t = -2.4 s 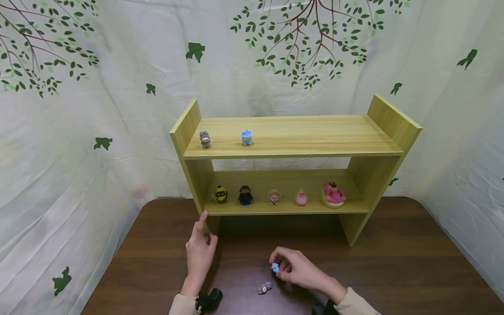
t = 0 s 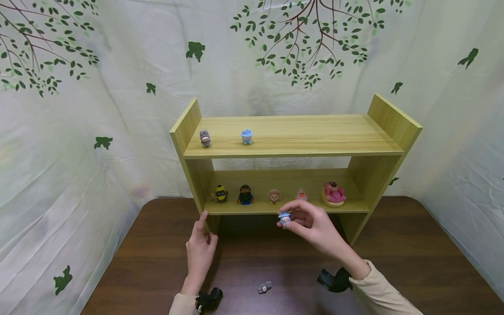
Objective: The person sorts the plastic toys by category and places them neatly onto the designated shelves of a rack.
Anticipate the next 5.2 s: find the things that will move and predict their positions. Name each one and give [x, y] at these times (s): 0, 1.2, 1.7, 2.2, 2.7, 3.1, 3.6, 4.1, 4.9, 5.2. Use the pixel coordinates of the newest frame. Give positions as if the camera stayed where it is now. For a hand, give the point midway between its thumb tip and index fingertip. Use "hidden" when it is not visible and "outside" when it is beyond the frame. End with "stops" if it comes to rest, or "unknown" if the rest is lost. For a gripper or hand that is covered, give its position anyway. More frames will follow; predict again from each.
small blue figurine: [284, 219] [293, 191] [296, 182] [296, 172] [297, 162] [298, 154] [298, 144] [296, 138] [295, 133] [294, 134]
right hand: [276, 218] [284, 192] [286, 182] [287, 173] [288, 163] [289, 154] [288, 144] [285, 138] [283, 133] [284, 133]

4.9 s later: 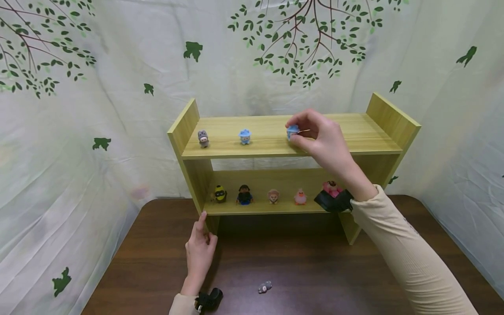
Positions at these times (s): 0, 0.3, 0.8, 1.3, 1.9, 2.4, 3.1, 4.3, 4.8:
right hand: [281, 132] [282, 132] [281, 134] [281, 135] [285, 128] [297, 131] [302, 150] [287, 201] [278, 219]

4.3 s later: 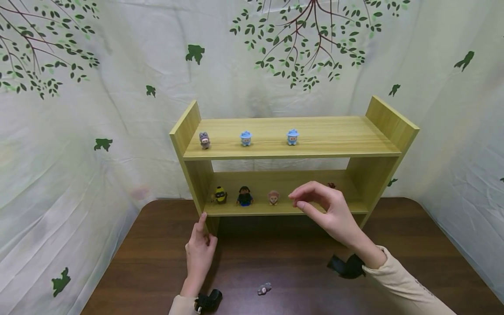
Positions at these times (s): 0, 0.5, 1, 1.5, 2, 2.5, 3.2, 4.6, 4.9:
small gray bunny figurine: [265, 289] [265, 289] [265, 289] [265, 289] [265, 289] [265, 289] [263, 289] [267, 284] [273, 274]
right hand: [287, 203] [278, 220] [270, 240] [266, 256] [266, 268] [258, 284] [252, 292] [257, 287] [262, 276]

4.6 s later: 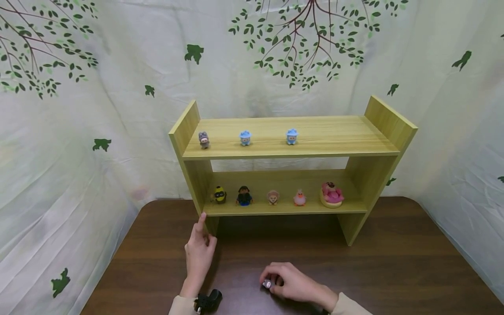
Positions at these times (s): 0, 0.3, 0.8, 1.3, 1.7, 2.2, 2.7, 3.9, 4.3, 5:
small gray bunny figurine: [267, 283] [273, 274] [282, 255] [291, 235] [298, 219] [308, 203] [317, 191] [344, 159] [347, 148] [349, 133]
right hand: [257, 286] [261, 275] [270, 256] [280, 236] [288, 218] [296, 203] [307, 193] [334, 160] [339, 148] [340, 133]

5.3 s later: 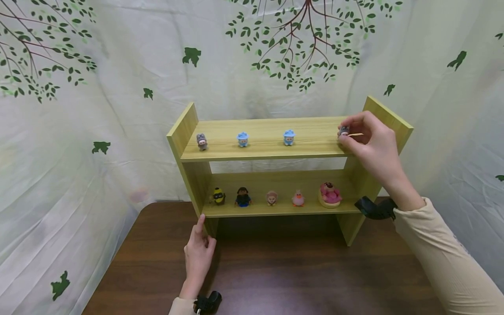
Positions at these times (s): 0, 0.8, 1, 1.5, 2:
right hand: [334, 132] [332, 132] [333, 133] [346, 133] [358, 147]

